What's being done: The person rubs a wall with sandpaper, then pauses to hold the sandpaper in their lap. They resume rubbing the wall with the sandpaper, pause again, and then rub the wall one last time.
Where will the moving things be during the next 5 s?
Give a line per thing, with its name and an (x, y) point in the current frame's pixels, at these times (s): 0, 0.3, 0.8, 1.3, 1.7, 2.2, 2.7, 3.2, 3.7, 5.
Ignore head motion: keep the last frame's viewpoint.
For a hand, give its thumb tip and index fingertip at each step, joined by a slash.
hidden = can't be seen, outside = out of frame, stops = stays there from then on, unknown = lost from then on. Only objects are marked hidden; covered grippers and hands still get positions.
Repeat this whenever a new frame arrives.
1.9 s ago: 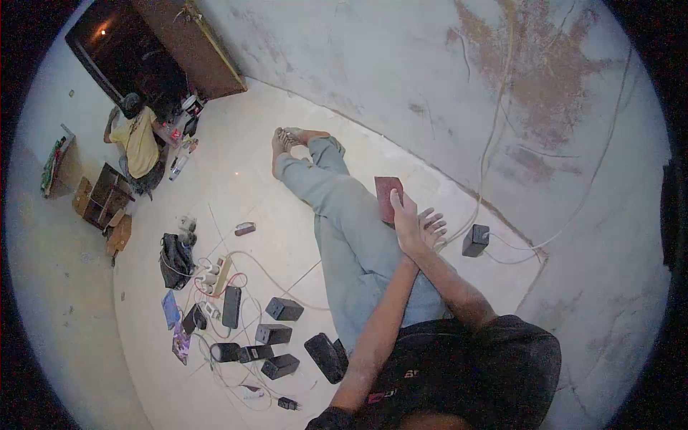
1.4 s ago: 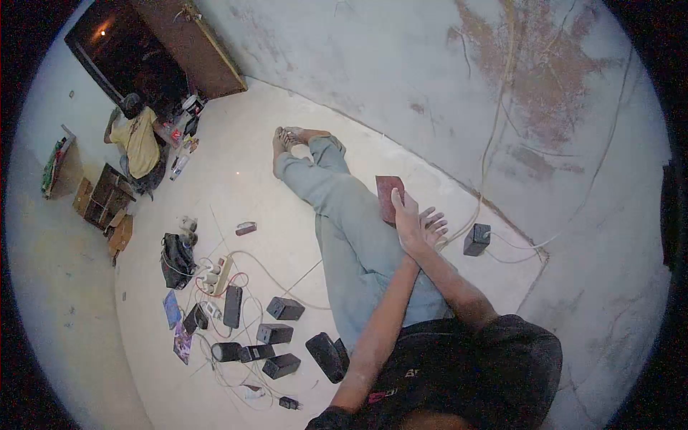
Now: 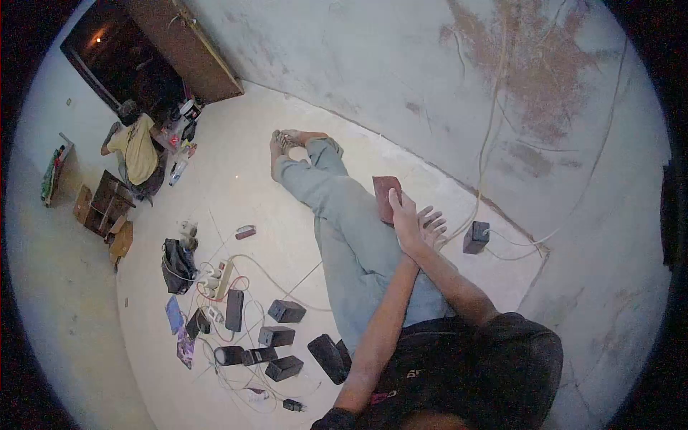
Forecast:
folded reddish-brown sandpaper: (385, 197) (386, 197) (386, 196) (386, 195) (386, 196) (385, 196) (386, 196) (385, 196) (388, 195) (420, 173)
right hand: (392, 187)/(388, 197) (392, 186)/(387, 194) (392, 186)/(387, 194) (392, 186)/(388, 194) (391, 187)/(385, 192) (391, 188)/(387, 190) (392, 186)/(387, 194) (391, 187)/(388, 193) (393, 187)/(388, 191) (424, 198)/(437, 188)

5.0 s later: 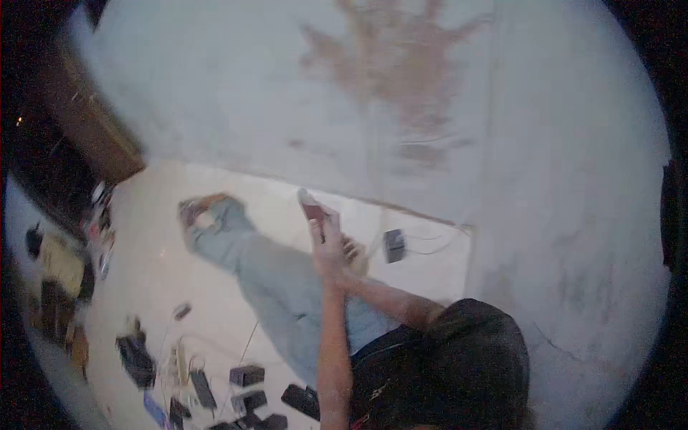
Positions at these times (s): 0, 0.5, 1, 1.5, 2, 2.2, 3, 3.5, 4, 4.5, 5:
folded reddish-brown sandpaper: (313, 209) (465, 89) (467, 34) (466, 107) (469, 99) (475, 85) (472, 85) stops
right hand: (324, 232)/(334, 217) (445, 103)/(450, 81) (442, 57)/(446, 30) (443, 111)/(453, 91) (445, 102)/(455, 81) (448, 87)/(459, 69) (449, 84)/(458, 68) (448, 87)/(457, 67) (446, 87)/(455, 72) (443, 88)/(455, 67) (442, 88)/(457, 66)

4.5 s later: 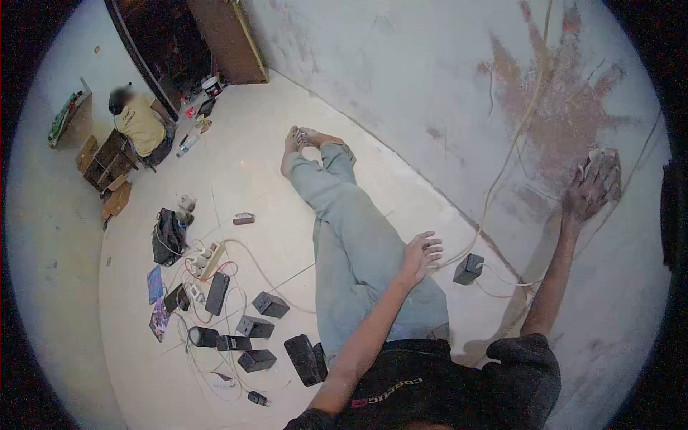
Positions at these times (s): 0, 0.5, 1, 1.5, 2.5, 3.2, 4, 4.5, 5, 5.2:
folded reddish-brown sandpaper: (603, 171) (602, 171) (601, 170) (603, 170) (604, 171) (597, 190) (630, 133) (618, 162) (599, 189) (628, 131)
right hand: (583, 160)/(599, 148) (583, 159)/(601, 148) (581, 161)/(601, 151) (576, 164)/(595, 152) (575, 173)/(593, 163) (579, 179)/(598, 169) (607, 135)/(623, 119) (600, 157)/(616, 139) (586, 185)/(602, 165) (612, 133)/(625, 117)

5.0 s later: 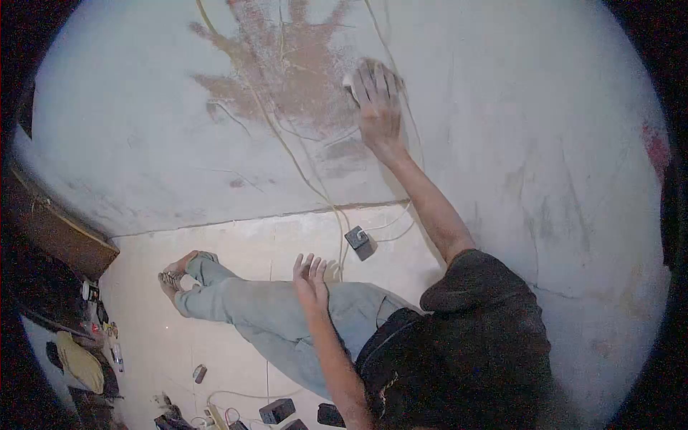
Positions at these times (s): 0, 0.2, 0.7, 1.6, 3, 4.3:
folded reddish-brown sandpaper: (373, 82) (349, 10) (357, 49) (356, 47) (373, 69) hidden
right hand: (360, 92)/(354, 63) (337, 30)/(335, 4) (341, 67)/(342, 42) (340, 67)/(341, 39) (348, 76)/(350, 55) (330, 29)/(332, 5)

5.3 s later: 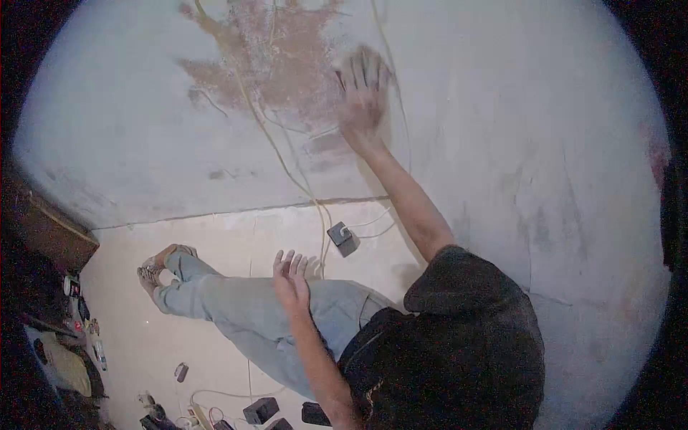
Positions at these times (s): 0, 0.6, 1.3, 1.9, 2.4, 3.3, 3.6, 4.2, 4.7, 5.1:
folded reddish-brown sandpaper: (362, 68) (352, 45) (359, 14) (363, 17) (357, 23) (361, 88) (367, 22) (364, 21) (359, 73) (361, 89)
right hand: (338, 70)/(348, 48) (327, 62)/(334, 42) outside (332, 2)/outside (336, 50)/(338, 25) (339, 99)/(348, 74) (334, 31)/(344, 7) (332, 36)/(340, 12) (341, 79)/(346, 51) (341, 103)/(347, 77)

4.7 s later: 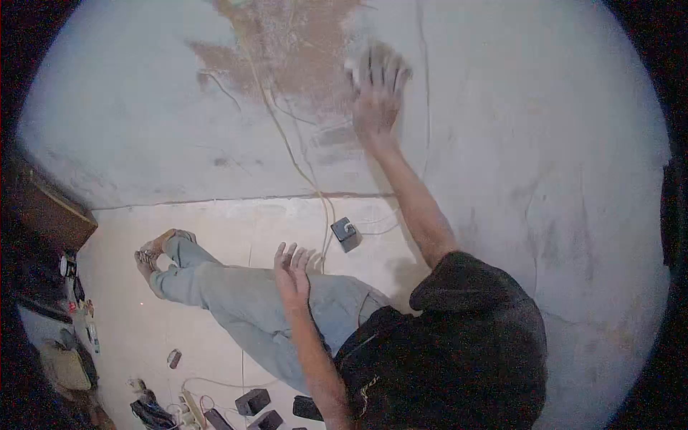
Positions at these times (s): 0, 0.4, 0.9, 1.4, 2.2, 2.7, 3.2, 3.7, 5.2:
folded reddish-brown sandpaper: (378, 68) (378, 85) (359, 68) (222, 242) (231, 305) (232, 309) stops
right hand: (359, 73)/(367, 45) (357, 97)/(365, 71) (340, 88)/(343, 56) (241, 277)/(239, 246) (238, 311)/(240, 303) (241, 313)/(229, 296) (240, 316)/(237, 305) stops

